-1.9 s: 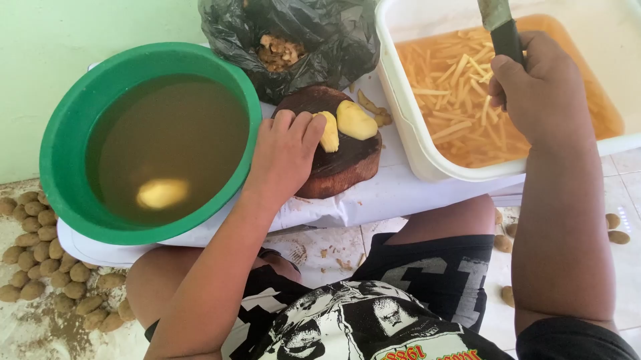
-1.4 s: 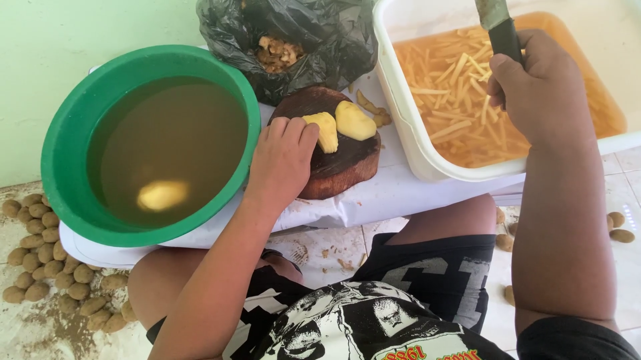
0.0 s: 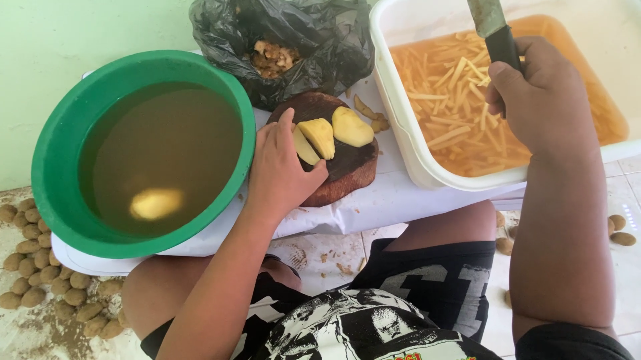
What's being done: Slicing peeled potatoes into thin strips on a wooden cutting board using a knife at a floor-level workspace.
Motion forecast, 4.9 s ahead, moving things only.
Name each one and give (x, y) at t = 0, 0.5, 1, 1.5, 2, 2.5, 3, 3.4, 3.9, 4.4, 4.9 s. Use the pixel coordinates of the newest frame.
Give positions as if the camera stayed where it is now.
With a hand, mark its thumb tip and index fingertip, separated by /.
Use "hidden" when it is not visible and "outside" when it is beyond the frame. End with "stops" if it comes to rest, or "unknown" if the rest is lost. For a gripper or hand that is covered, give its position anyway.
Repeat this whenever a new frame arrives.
black-handled kitchen knife: (493, 28) (495, 28) (498, 30) (499, 26) (497, 32) (495, 49) (320, 168) (319, 173) stops
peeled potato slice: (304, 147) (291, 136) (295, 132) (294, 166) (304, 157) (300, 158) stops
left hand: (319, 162)/(290, 112) (299, 163)/(296, 141) (290, 167)/(290, 157) (283, 174)/(284, 155) (305, 176)/(299, 160) (304, 177)/(298, 166) stops
right hand: (503, 69)/(498, 56) (505, 69)/(498, 55) (508, 70)/(500, 56) (511, 67)/(503, 53) (517, 85)/(523, 42) (528, 97)/(528, 57) (354, 204)/(342, 180) (349, 209)/(338, 187) (349, 210)/(336, 189) (349, 213)/(333, 189) (351, 214)/(335, 194)

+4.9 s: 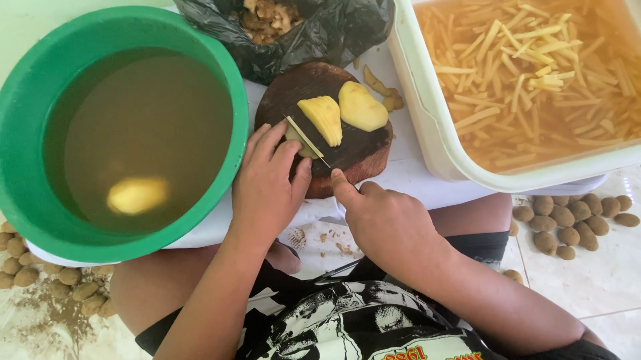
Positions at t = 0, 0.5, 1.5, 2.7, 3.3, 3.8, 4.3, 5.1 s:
right hand: (357, 200)/(340, 178) (366, 206)/(349, 178) (358, 201)/(344, 174) (363, 198)/(350, 168) (352, 204)/(337, 175) (356, 202)/(343, 169) (354, 203)/(343, 175) (356, 200)/(349, 172)

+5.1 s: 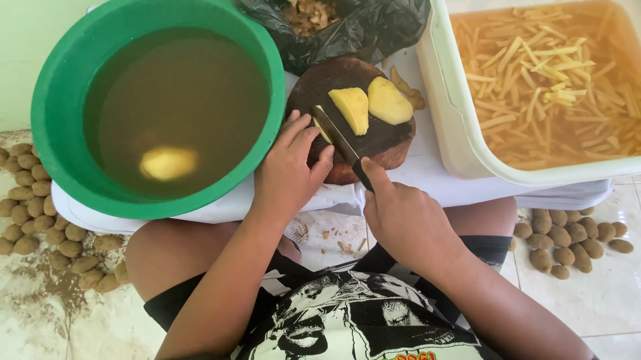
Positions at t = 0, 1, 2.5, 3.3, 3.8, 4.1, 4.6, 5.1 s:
black-handled kitchen knife: (347, 150) (396, 151) (365, 149) (356, 155) (399, 148) (596, 89) (592, 111) (601, 100)
single potato strip: hidden hidden (332, 127) (331, 125) (375, 97) (591, 23) hidden hidden
left hand: (333, 146)/(318, 130) (356, 121)/(384, 93) (339, 165)/(327, 142) (335, 164)/(331, 133) (353, 176)/(355, 146) (367, 165)/(376, 136) (341, 130)/(351, 95) (340, 135)/(349, 103)
right hand: (376, 192)/(369, 166) (436, 193)/(414, 165) (397, 188)/(392, 165) (395, 186)/(382, 165) (437, 213)/(431, 167) (617, 179)/outside (625, 174)/(632, 147) (631, 162)/(639, 137)

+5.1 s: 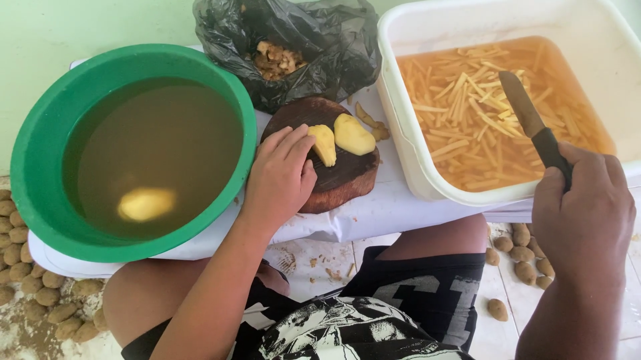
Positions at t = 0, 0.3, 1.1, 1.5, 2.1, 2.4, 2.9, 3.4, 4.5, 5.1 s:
black-handled kitchen knife: (531, 121) (529, 120) (377, 176) (324, 174) (319, 176) (319, 180) (314, 180) (322, 174) (316, 180) (312, 175)
peeled potato slice: hidden (317, 148) (308, 157) (301, 163) stops
left hand: (308, 165)/(312, 137) (309, 162)/(312, 141) (319, 171)/(300, 127) (310, 185)/(293, 151) (306, 182)/(296, 164) (305, 182)/(296, 164) (300, 185)/(293, 157) (306, 180)/(296, 162) stops
right hand: (564, 174)/(566, 151) (560, 174)/(564, 151) (422, 234)/(426, 205) (360, 221)/(356, 193) (351, 216)/(338, 190) (351, 218)/(338, 192) (353, 235)/(333, 194) (357, 217)/(343, 191) (353, 222)/(335, 197) (348, 216)/(328, 189)

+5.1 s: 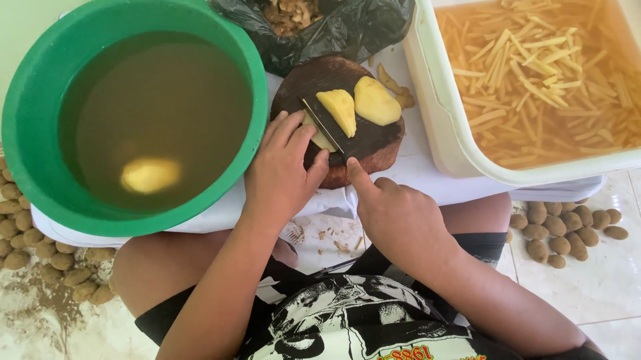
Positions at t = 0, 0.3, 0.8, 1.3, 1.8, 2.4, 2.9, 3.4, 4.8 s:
black-handled kitchen knife: (335, 145) (347, 157) (347, 153) (340, 151) (338, 151) (344, 156) (348, 146) (335, 151) (334, 152)
right hand: (372, 190)/(352, 161) (383, 211)/(380, 176) (384, 205)/(377, 171) (378, 203)/(367, 169) (377, 211)/(365, 169) (377, 211)/(375, 174) (379, 202)/(378, 164) (371, 214)/(365, 171) (366, 213)/(361, 169)

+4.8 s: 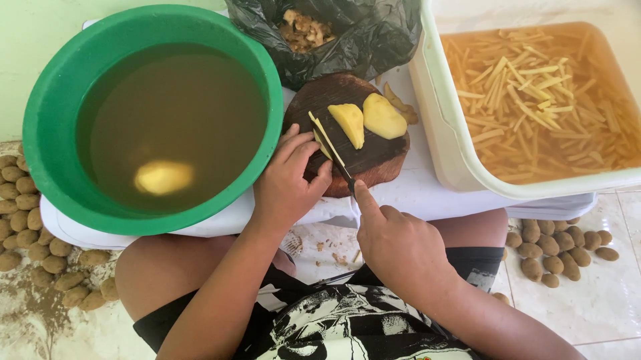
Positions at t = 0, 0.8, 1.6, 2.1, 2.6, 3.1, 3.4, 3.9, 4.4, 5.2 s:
black-handled kitchen knife: (340, 163) (339, 165) (353, 167) (361, 162) (386, 142) (497, 89) (557, 84) (569, 83) (570, 83) (557, 87)
bunch of potato strips: hidden hidden (323, 133) (339, 135) (354, 108) (466, 42) (531, 59) (545, 53) (542, 53) (529, 73)
left hand: (322, 165)/(319, 145) (321, 167)/(319, 146) (322, 164)/(318, 144) (337, 165)/(332, 137) (332, 155)/(327, 124) (406, 125)/(419, 83) (498, 92)/(539, 30) (503, 93)/(519, 62) (503, 89)/(515, 60) (506, 92)/(524, 70)
right hand: (369, 223)/(366, 180) (367, 226)/(364, 182) (381, 220)/(384, 178) (401, 215)/(385, 177) (427, 194)/(410, 163) (535, 142)/(538, 112) (574, 131)/(596, 106) (581, 131)/(607, 107) (581, 131)/(608, 106) (567, 131)/(595, 114)

